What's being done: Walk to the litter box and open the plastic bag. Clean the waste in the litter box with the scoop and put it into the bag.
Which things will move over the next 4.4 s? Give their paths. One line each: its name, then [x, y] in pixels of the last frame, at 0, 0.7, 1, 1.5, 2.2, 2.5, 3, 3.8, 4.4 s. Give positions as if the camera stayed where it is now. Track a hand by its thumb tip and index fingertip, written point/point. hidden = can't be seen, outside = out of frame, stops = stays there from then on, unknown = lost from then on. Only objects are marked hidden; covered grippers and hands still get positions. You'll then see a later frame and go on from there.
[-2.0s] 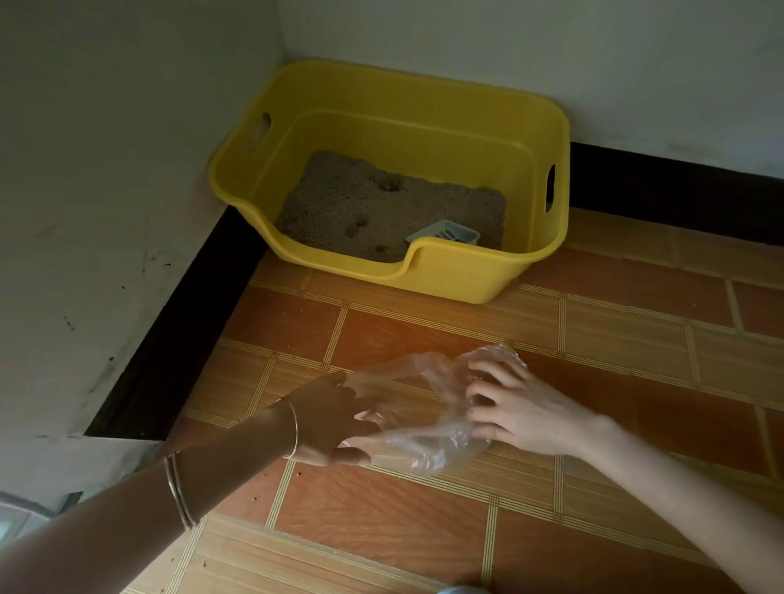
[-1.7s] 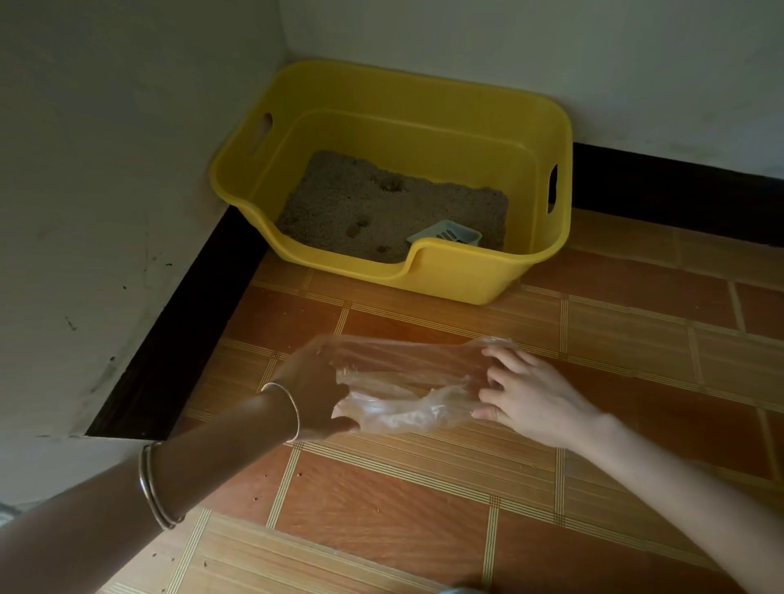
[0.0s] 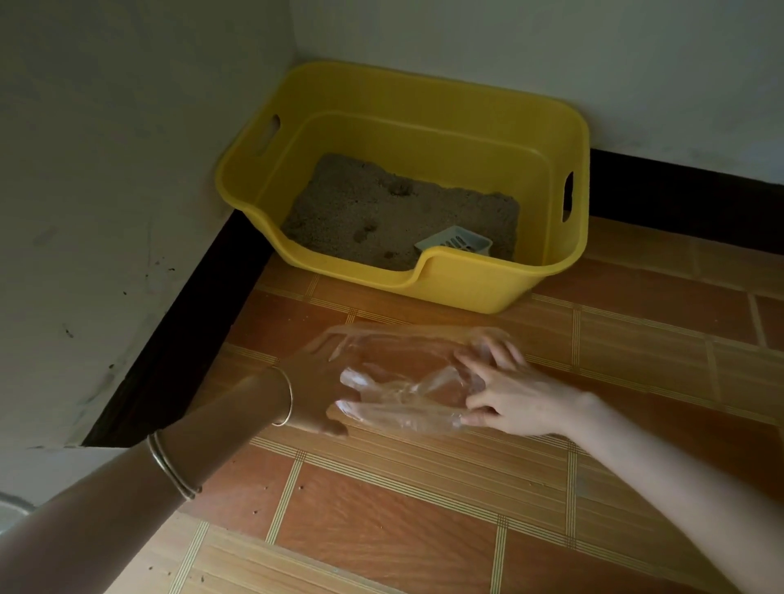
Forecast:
light blue litter scoop: [459, 244] [459, 244] [459, 244] [457, 243] [449, 238] [428, 247] [413, 247] [390, 226] [380, 217]
left hand: [356, 433]/[363, 388] [345, 321]/[359, 296] [317, 271]/[327, 250] [306, 237]/[300, 241] [292, 224]/[283, 219] [296, 225]/[287, 219] [296, 226]/[289, 220] stops
right hand: [461, 417]/[465, 416] [494, 300]/[468, 295] [473, 223]/[465, 213] [477, 276]/[481, 252] [487, 235]/[475, 226] [458, 251]/[453, 243] [438, 251]/[433, 242] [411, 233]/[409, 224] [407, 228]/[409, 216]

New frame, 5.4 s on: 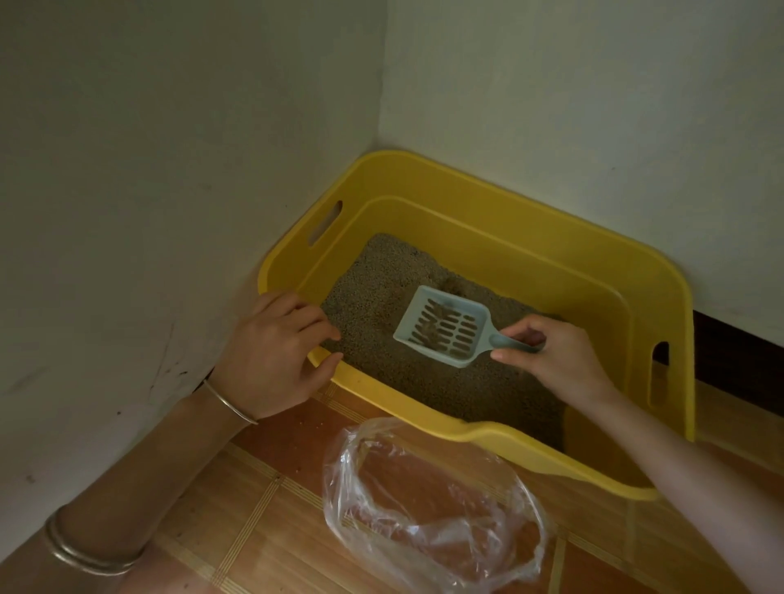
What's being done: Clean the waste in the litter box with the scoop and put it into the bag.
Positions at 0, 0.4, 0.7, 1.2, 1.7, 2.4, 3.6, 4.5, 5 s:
light blue litter scoop: [458, 331] [458, 335] [472, 343] [477, 519] [440, 496] [439, 497] [463, 485] [507, 319] [473, 294]
left hand: [342, 348]/[332, 338] [342, 349]/[334, 338] [343, 361]/[339, 345] [345, 485]/[348, 458] [348, 491]/[358, 456] [343, 496]/[358, 464] [345, 444]/[354, 415] [349, 329]/[345, 315] [352, 327]/[351, 315]
right hand: [488, 354]/[494, 341] [492, 359]/[500, 347] [514, 376]/[518, 358] [535, 573]/[534, 539] [484, 537]/[483, 509] [497, 536]/[487, 508] [528, 520]/[527, 486] [537, 322]/[539, 312] [491, 300]/[494, 289]

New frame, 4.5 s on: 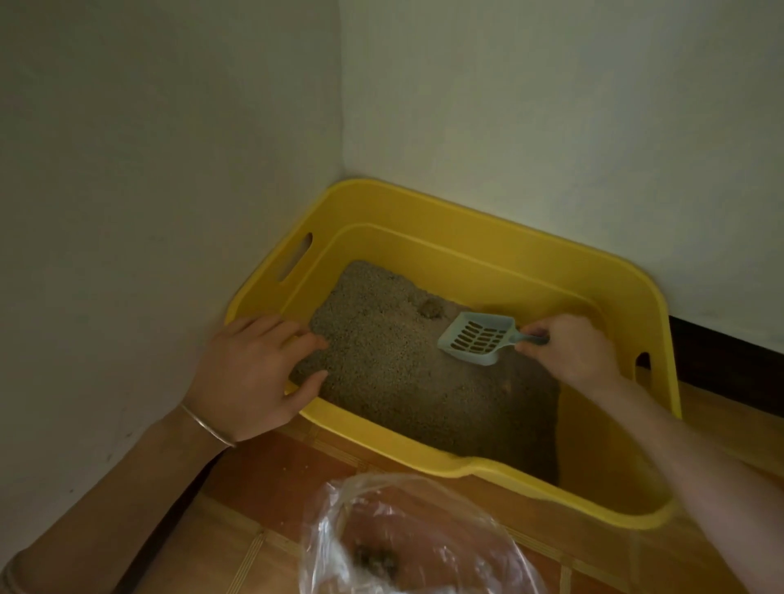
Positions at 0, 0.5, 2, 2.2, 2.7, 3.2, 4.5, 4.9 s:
light blue litter scoop: [488, 338] [451, 315] [427, 308] [431, 309] [437, 321] [439, 328] [479, 513] [441, 585]
left hand: [323, 367]/[319, 351] [326, 365]/[325, 351] [320, 367]/[322, 356] [318, 367]/[320, 358] [316, 367]/[318, 361] [315, 368]/[317, 363] [325, 496]/[328, 466] [339, 552]/[342, 505]
right hand: [517, 339]/[518, 328] [470, 319]/[472, 308] [462, 324]/[461, 307] [468, 328]/[465, 311] [475, 339]/[472, 321] [478, 345]/[474, 328] [561, 563]/[538, 511] outside/[487, 575]

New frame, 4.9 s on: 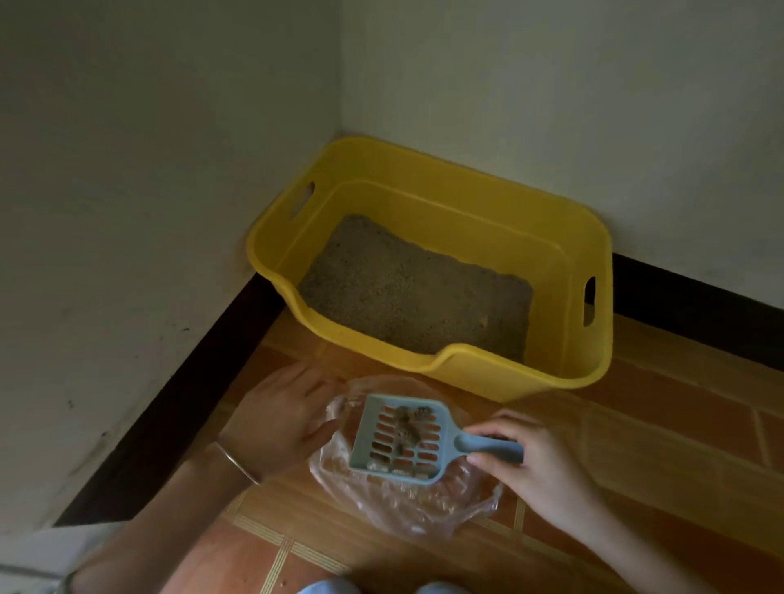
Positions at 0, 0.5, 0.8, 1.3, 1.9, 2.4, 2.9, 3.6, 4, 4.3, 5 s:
light blue litter scoop: [420, 441] [424, 432] [424, 424] [423, 417] [453, 301] [453, 303] [384, 279] [424, 250] [434, 243] [462, 272] [481, 338]
left hand: [341, 422]/[343, 394] [337, 446]/[349, 401] [334, 444]/[350, 402] [332, 443]/[351, 399] [319, 335]/[330, 309] [308, 293]/[305, 265] [311, 295]/[314, 268] [311, 294]/[313, 272] [310, 295]/[313, 274] [309, 295]/[312, 274] [330, 320]/[339, 303]
right hand: [466, 457]/[456, 432] [467, 456]/[459, 426] [472, 452]/[462, 422] [477, 437]/[462, 413] [509, 328]/[509, 302] [475, 301]/[472, 289] [395, 278]/[393, 270] [456, 264]/[453, 249] [468, 261]/[466, 243] [499, 285]/[493, 270] [507, 338]/[505, 327]

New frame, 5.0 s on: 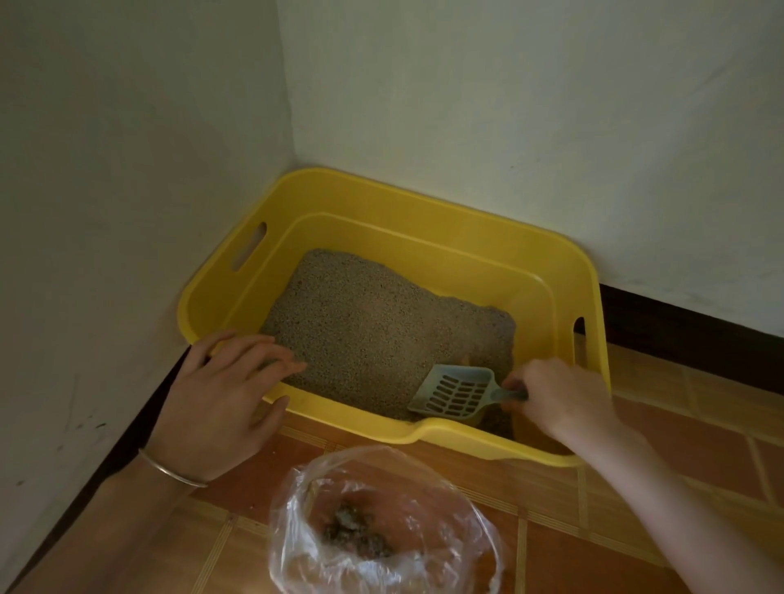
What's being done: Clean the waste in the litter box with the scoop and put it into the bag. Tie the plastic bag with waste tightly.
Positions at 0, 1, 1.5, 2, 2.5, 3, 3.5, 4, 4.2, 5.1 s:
clear plastic bag: [382, 527] [382, 527] [390, 525] [371, 510] [367, 501] [392, 524] [391, 539] [387, 568] [388, 571] [400, 584]
left hand: [288, 394]/[300, 368] [320, 529]/[326, 486] [282, 539]/[300, 509] [282, 474]/[294, 435] [275, 478]/[271, 464] [322, 537]/[333, 537] [334, 482]/[365, 476] [373, 509]/[375, 458] [376, 501]/[382, 503] [386, 552]/[382, 533]
right hand: [494, 392]/[491, 377] [471, 568]/[458, 520] [481, 593]/[482, 583] [486, 551]/[468, 525] [479, 518]/[466, 496] [490, 481]/[470, 507] [430, 508]/[408, 466] [390, 514]/[392, 489] [388, 520]/[386, 482] [391, 515]/[400, 521]

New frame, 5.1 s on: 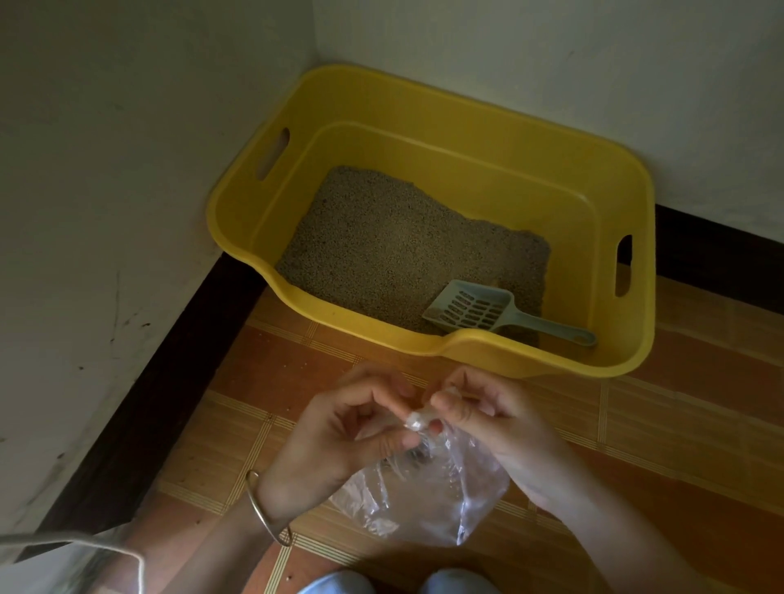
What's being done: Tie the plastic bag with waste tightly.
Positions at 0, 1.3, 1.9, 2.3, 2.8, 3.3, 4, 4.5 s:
clear plastic bag: [423, 480] [416, 462] [409, 429] [410, 432] [418, 442] [412, 448] [411, 449] [420, 441]
left hand: [422, 438]/[417, 423] [405, 422]/[401, 408] [332, 397]/[325, 385] [316, 401]/[305, 393] [395, 415]/[386, 388] [421, 435]/[410, 394] [427, 435]/[426, 398] [406, 418]/[408, 396]
right hand: [427, 406]/[433, 415] [427, 411]/[440, 403] [482, 415]/[483, 419] [508, 421]/[506, 425] [446, 414]/[444, 415] [415, 423]/[417, 409] [415, 432]/[407, 419] [428, 415]/[431, 412]

